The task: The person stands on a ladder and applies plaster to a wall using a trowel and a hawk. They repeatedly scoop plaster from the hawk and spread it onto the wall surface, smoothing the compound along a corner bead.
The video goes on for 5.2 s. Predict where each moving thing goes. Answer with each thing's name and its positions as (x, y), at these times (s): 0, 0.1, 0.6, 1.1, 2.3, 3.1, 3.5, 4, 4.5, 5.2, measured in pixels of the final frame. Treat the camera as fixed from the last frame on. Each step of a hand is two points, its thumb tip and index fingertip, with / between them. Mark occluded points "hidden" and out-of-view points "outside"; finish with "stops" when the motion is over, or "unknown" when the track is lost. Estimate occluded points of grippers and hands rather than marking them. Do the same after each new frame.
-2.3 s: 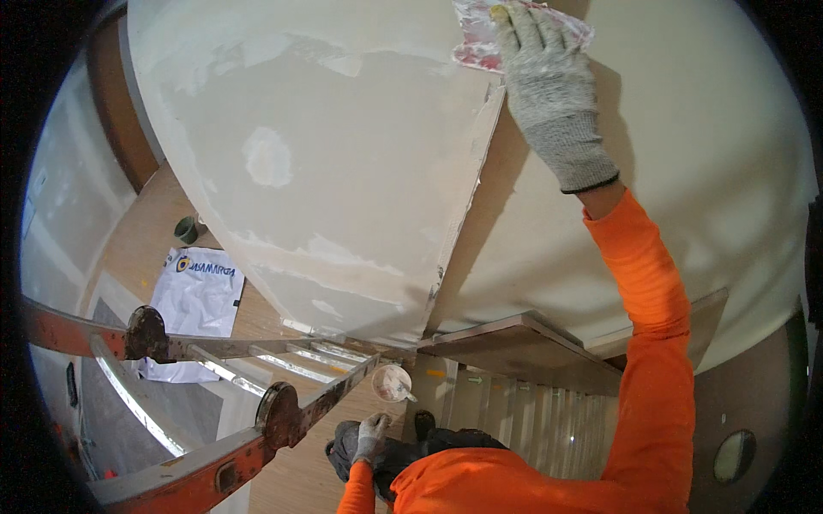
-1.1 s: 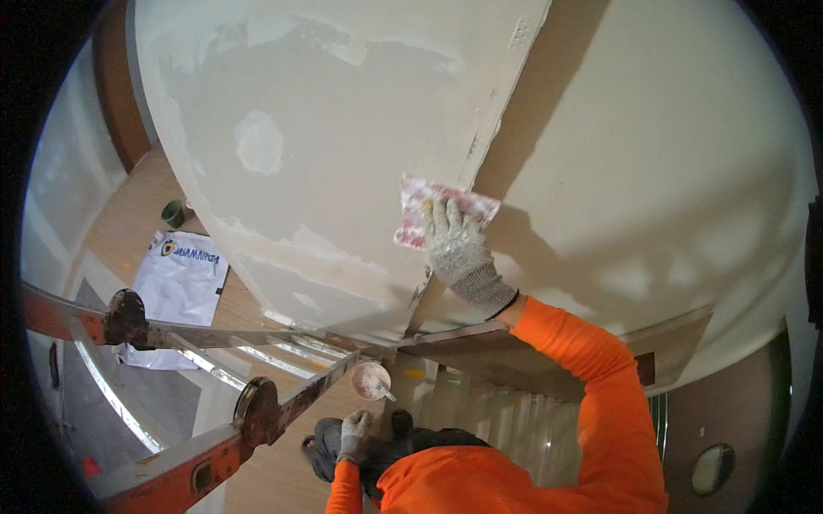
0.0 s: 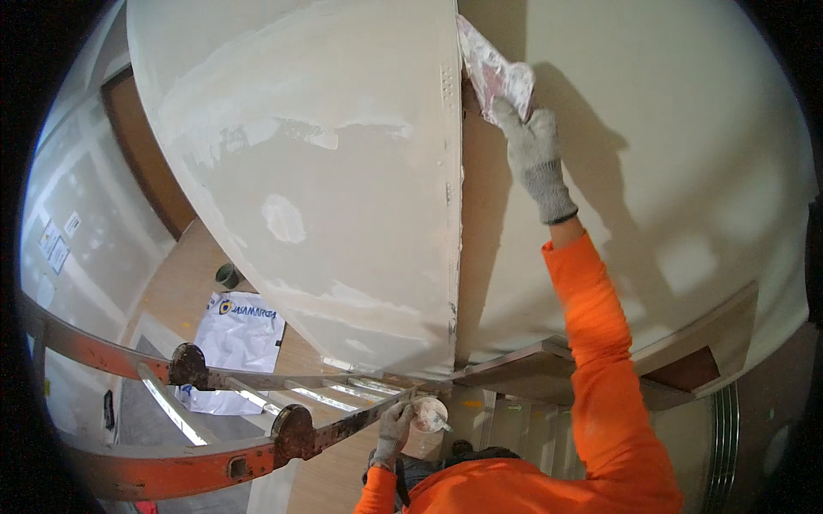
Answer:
plaster-smeared red plastic scraper: (494, 72) (486, 98) (448, 183) (508, 197) (497, 186) (443, 26) (452, 109) (434, 85) (494, 132) (456, 244)
left hand: (410, 407)/(414, 408) (406, 411)/(411, 411) (435, 318)/(439, 309) (428, 114)/(401, 84) (475, 68)/(476, 60) outside (396, 253)/(391, 225) (421, 410)/(420, 397) (419, 422)/(418, 414) (430, 437)/(431, 432)
right hand: (497, 100)/(504, 127) (481, 116)/(488, 141) (487, 211)/(471, 173) (531, 207)/(532, 195) (513, 198)/(520, 181) (512, 77)/(499, 43) (459, 150)/(434, 113) (449, 113)/(430, 79) (500, 159)/(509, 184) (457, 271)/(447, 244)

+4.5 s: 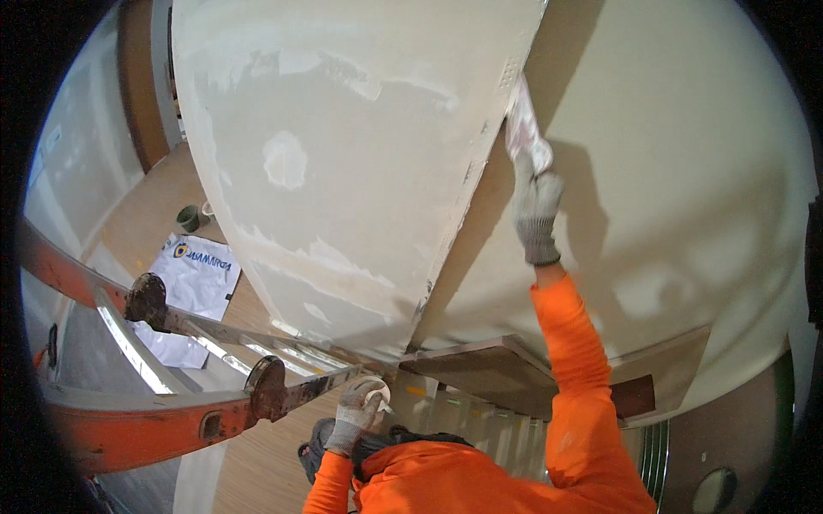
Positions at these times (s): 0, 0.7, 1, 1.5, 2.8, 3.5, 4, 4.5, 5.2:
plaster-smeared red plastic scraper: (526, 128) (452, 222) (408, 314) (477, 237) (394, 358) (387, 401) (352, 411) (350, 416) (363, 418)
left hand: (381, 395)/(380, 386) (385, 413)/(386, 409) (362, 438)/(361, 433) (348, 428)/(347, 425) (372, 448)/(371, 445) (378, 414)/(380, 415) (347, 414)/(350, 412) (343, 413)/(345, 411) (357, 406)/(358, 399)
right hand: (526, 153)/(525, 176) (447, 248)/(443, 220) (420, 329)/(421, 315) (491, 235)/(483, 233) (403, 370)/(403, 359) (397, 404)/(390, 403) (390, 410)/(398, 400) (398, 405)/(399, 399) (397, 402)/(398, 399)

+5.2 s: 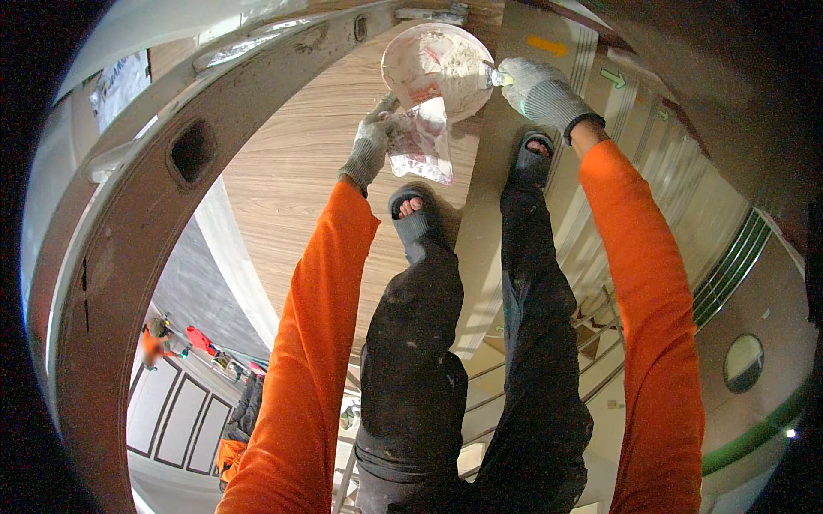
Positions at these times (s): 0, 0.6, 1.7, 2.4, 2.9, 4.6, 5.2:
plaster-smeared red plastic scraper: (419, 140) (423, 139) (423, 136) (422, 151) (426, 163) (402, 160) (442, 149)
small putty knife with yellow-green handle: (498, 77) (502, 75) (471, 103) (448, 106) (478, 75) (474, 98) (498, 111)
left hand: (398, 115)/(402, 92) (392, 109)/(402, 91) (392, 120)/(404, 102) (401, 155)/(410, 140) (398, 136)/(409, 118) (376, 159)/(390, 146) (406, 136)/(425, 119)
right hand: (506, 89)/(507, 78) (519, 82)/(511, 72) (461, 135)/(460, 123) (469, 139)/(460, 122) (493, 82)/(486, 69) (512, 128)/(491, 97) (515, 127)/(504, 111)

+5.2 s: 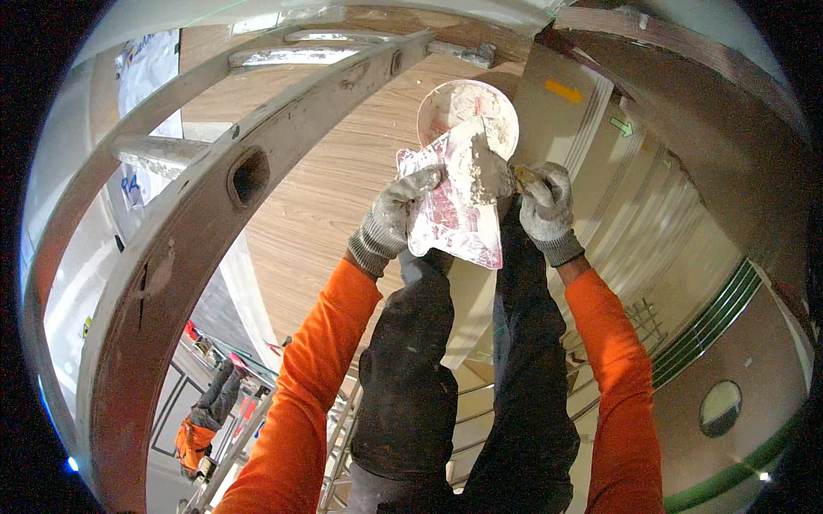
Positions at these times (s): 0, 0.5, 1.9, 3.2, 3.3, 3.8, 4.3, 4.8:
plaster-smeared red plastic scraper: (453, 199) (445, 199) outside hidden hidden hidden hidden hidden
small putty knife with yellow-green handle: (511, 176) (514, 150) (478, 153) stops
left hand: (421, 182)/(441, 167) (409, 187)/(424, 173) (323, 143)/outside unknown
right hand: (524, 185)/(516, 171) (542, 166)/(534, 145) unknown

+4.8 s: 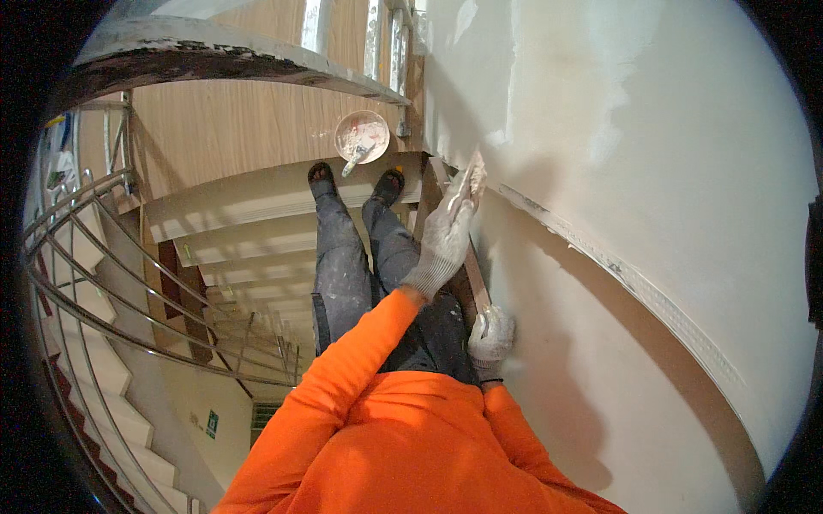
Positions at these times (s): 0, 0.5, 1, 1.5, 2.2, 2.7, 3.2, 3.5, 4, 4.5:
plaster-smeared red plastic scraper: (472, 181) (548, 212) (486, 175) (596, 207) (455, 172) (493, 176) (463, 177) (484, 172) (538, 211) (472, 163)
left hand: (469, 206)/(465, 176) (539, 265)/(545, 235) (479, 195)/(483, 169) (584, 259)/(600, 206) (456, 198)/(448, 177) (502, 208)/(487, 176) (469, 200)/(464, 173) (481, 193)/(483, 170) (501, 260)/(513, 230) (476, 197)/(473, 177)

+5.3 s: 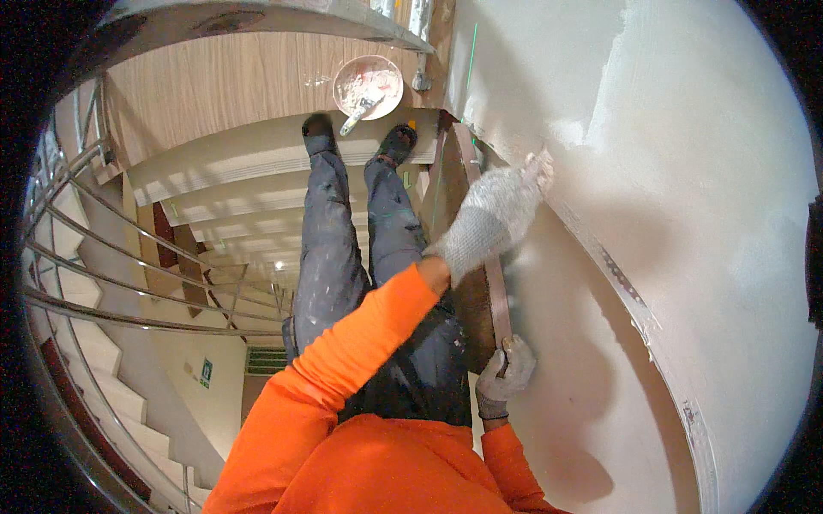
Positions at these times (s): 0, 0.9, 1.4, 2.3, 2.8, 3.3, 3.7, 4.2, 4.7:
plaster-smeared red plastic scraper: (540, 172) (498, 141) (470, 152) (465, 150) (493, 139) (476, 138) (493, 161) (457, 132) (477, 130)
left hand: (524, 200)/(535, 167) (507, 163)/(499, 130) (475, 164)/(480, 144) (456, 147)/(454, 137) (492, 161)/(490, 146) (468, 128)/(469, 126) (488, 158)/(500, 147) (451, 124)/(456, 122) (473, 115)/(481, 121)

